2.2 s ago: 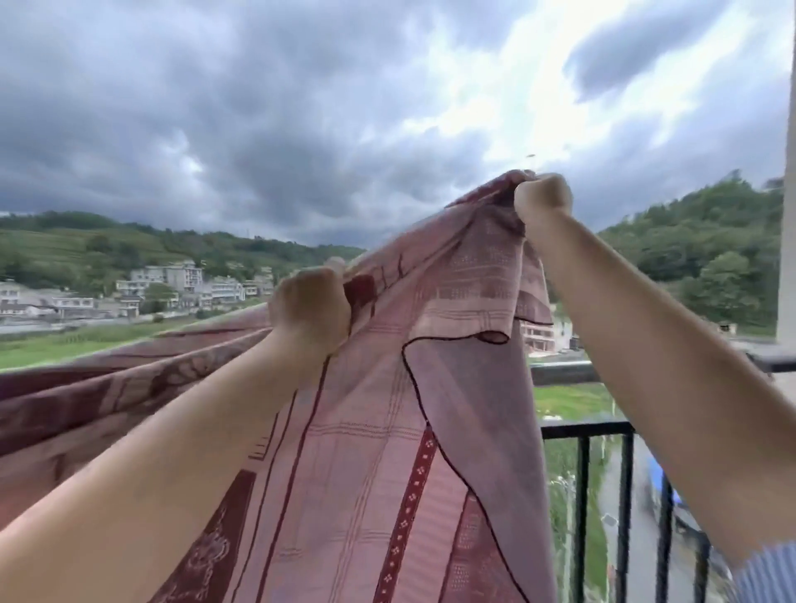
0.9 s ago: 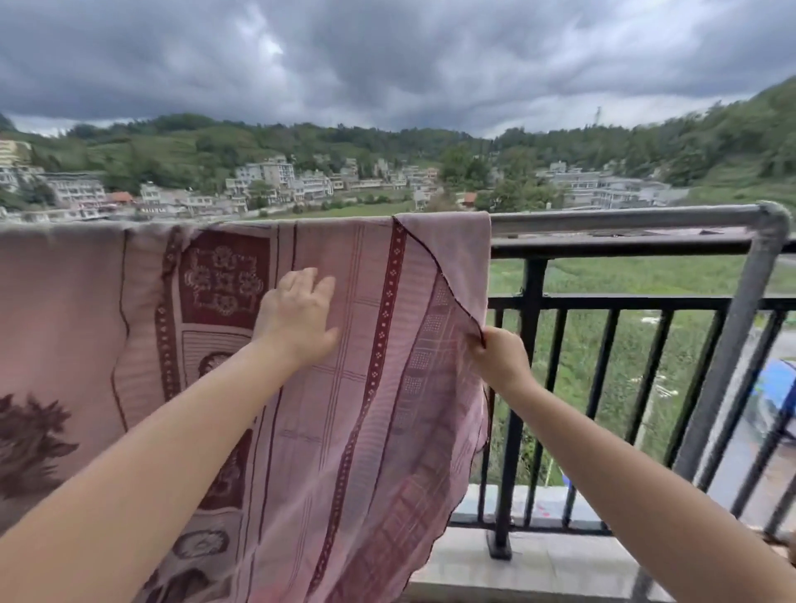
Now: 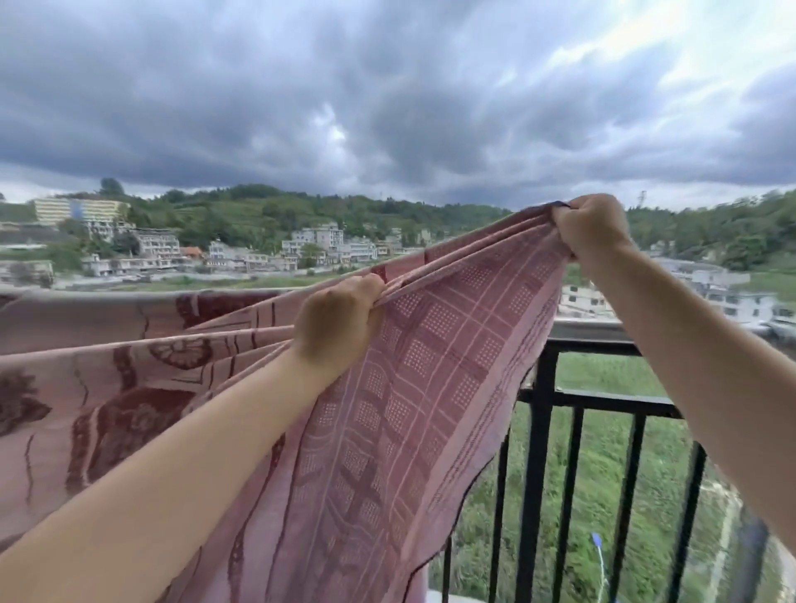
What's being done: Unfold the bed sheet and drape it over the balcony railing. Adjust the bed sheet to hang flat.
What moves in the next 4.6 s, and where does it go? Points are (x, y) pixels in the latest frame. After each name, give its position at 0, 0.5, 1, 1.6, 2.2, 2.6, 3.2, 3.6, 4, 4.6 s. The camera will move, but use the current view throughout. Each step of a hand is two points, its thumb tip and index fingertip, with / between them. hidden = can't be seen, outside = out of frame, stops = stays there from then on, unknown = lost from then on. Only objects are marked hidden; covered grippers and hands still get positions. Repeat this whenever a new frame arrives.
pink floral bed sheet: (323, 423) (461, 396) (526, 455) (479, 496) (471, 478) (478, 517) (430, 485) (365, 462) (240, 467) (148, 435)
left hand: (370, 312)/(369, 311) (570, 264)/(566, 272) (669, 317)/(629, 310) (586, 329)/(581, 318) (561, 526)/(546, 502) (626, 447)/(583, 465) (549, 542)/(540, 529) (390, 578)/(387, 556) outside outside
right hand: (552, 209)/(552, 226) (714, 238)/(720, 243) (780, 288)/(768, 323) (731, 366)/(755, 370) outside outside outside (518, 541)/(520, 514) outside/(282, 589) outside

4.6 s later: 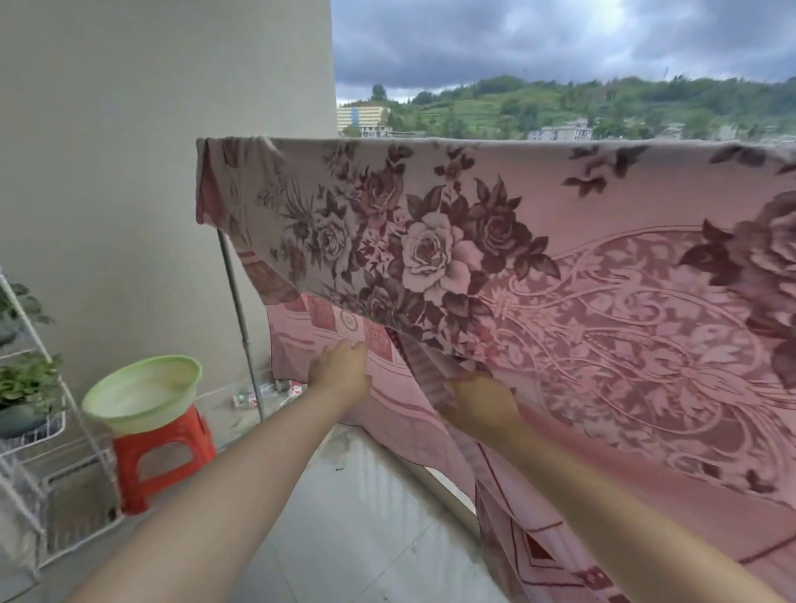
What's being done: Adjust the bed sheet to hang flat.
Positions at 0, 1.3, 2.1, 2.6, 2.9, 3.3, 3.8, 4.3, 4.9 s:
pink floral bed sheet: (535, 323) (382, 278) (328, 255) (282, 228) (257, 216) (232, 202) (231, 187) (216, 171) (196, 184)
left hand: (364, 372)/(357, 355) (293, 250)/(306, 249) (234, 280)/(243, 266) (240, 255)/(242, 225) (231, 199)/(237, 199) (220, 157)/(209, 139) (213, 160)/(211, 134) (203, 126)/(196, 108) (167, 129)/(167, 123)
right hand: (439, 398)/(449, 380) (341, 421)/(340, 416) (286, 323)/(287, 303) (281, 245)/(284, 248) (277, 171)/(289, 167) (238, 207)/(250, 170) (239, 138)/(241, 130) (208, 108)/(227, 102) (210, 153)/(207, 146)

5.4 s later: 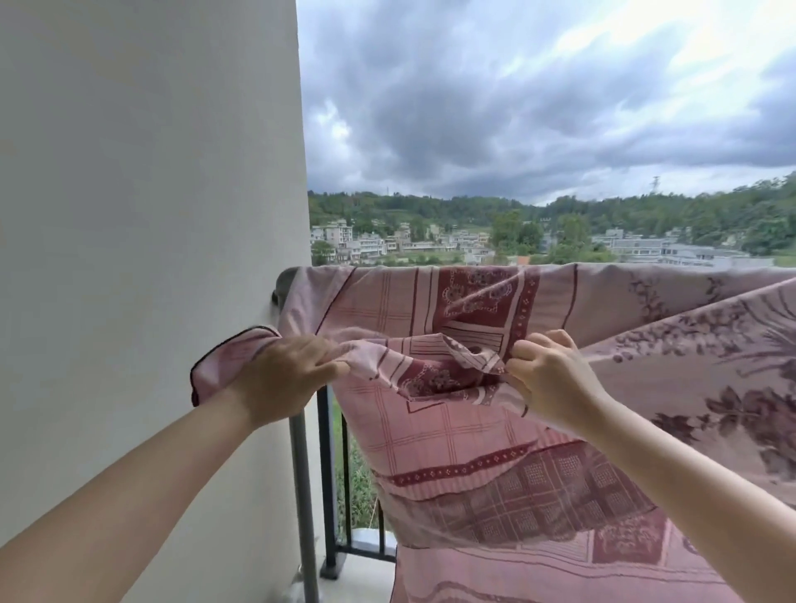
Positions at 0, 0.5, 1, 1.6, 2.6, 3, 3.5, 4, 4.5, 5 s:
pink floral bed sheet: (547, 448) (566, 405) (563, 423) (472, 379) (414, 351) (418, 374) (457, 402) (762, 433) outside outside
left hand: (324, 364)/(345, 357) (278, 495)/(313, 481) (374, 414)/(373, 381) (312, 247)/(313, 256) (284, 263)/(278, 266) (251, 274)/(257, 279) (303, 324)/(305, 307) (715, 448)/(701, 445) outside outside
right hand: (516, 400)/(524, 397) (558, 503)/(555, 503) (560, 525)/(558, 531) (396, 277)/(406, 258) (375, 270)/(375, 274) (371, 285)/(383, 296) (407, 336)/(408, 337) outside outside outside

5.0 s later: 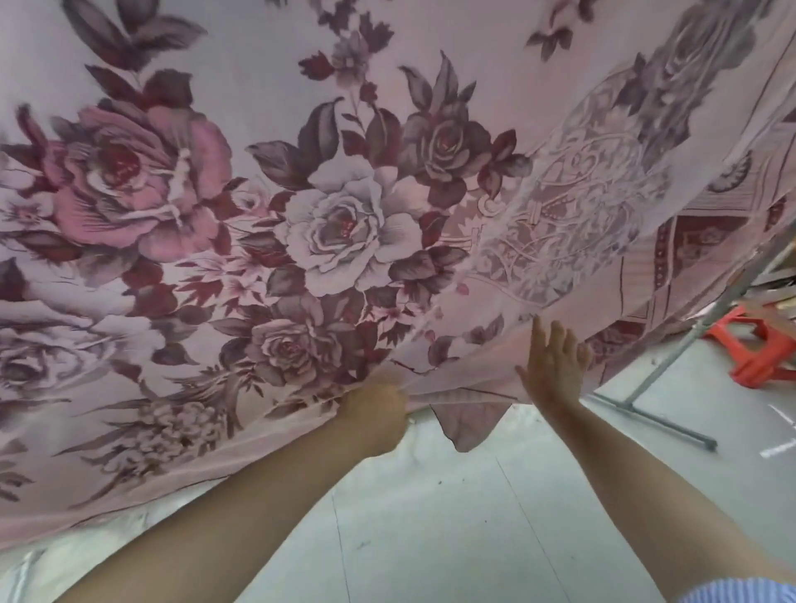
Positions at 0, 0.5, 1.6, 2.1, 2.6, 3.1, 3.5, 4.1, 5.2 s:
pink floral bed sheet: (386, 230) (470, 213) outside outside outside outside outside outside outside
left hand: (407, 414)/(403, 397) (536, 317)/(531, 342) outside outside outside outside outside outside outside
right hand: (521, 374)/(539, 323) (611, 299)/(607, 297) outside outside outside outside outside outside outside

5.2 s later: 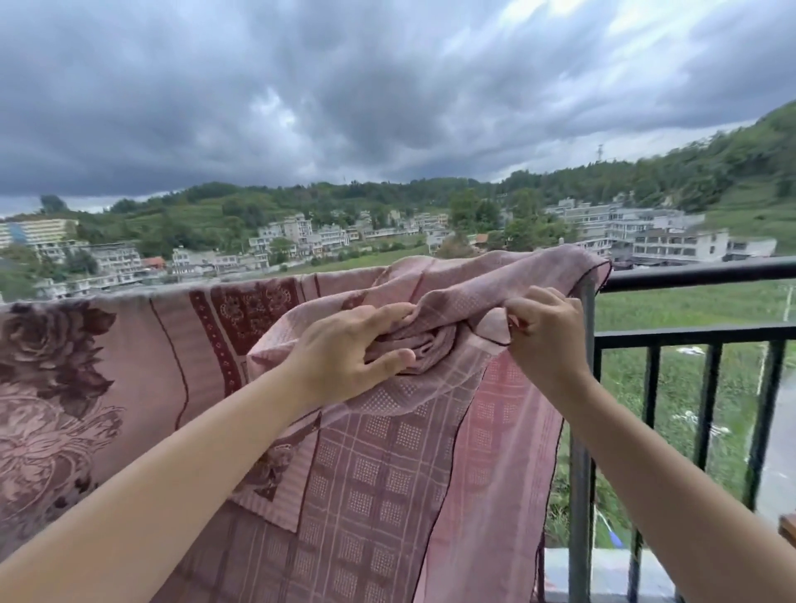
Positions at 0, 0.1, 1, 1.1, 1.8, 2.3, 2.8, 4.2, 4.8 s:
pink floral bed sheet: (311, 435) (317, 435) (351, 417) (337, 423) (298, 398) (267, 307) (253, 256) (322, 353) (350, 407)
left hand: (423, 351)/(417, 305) (448, 382)/(421, 306) (407, 305)/(403, 314) (395, 303)/(394, 301) (370, 283)/(335, 245) (259, 114)/(260, 98) (268, 102)/(261, 78) (476, 124)/(486, 111) (531, 416)/(544, 410)
right hand: (511, 313)/(506, 334) (502, 294)/(501, 314) (454, 346)/(468, 346) (414, 409)/(441, 391) (493, 199)/(468, 201) (356, 191)/(361, 204) (347, 99)/(351, 117) (496, 232)/(490, 233) (551, 230)/(516, 228)

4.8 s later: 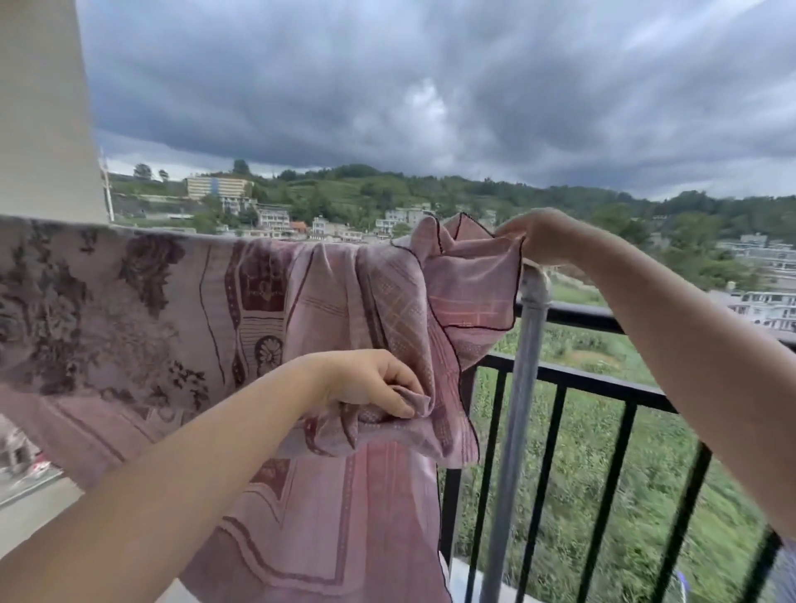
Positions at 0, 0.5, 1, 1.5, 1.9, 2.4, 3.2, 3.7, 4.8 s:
pink floral bed sheet: (249, 348) (231, 316) (245, 360) (202, 301) (306, 360) (352, 359) (345, 420) (317, 364) hidden
left hand: (408, 413)/(428, 413) (402, 240)/(379, 263) (353, 242)/(352, 244) (346, 267)/(348, 271) (508, 400)/(513, 412) (439, 337)/(427, 298) (420, 311)/(422, 312) (429, 352)/(428, 362) outside
right hand: (525, 243)/(496, 235) (443, 242)/(436, 246) (399, 247)/(379, 230) (412, 242)/(424, 242) (628, 317)/(602, 297) (660, 327)/(628, 319) (498, 319)/(517, 320) (549, 384)/(542, 385) unknown

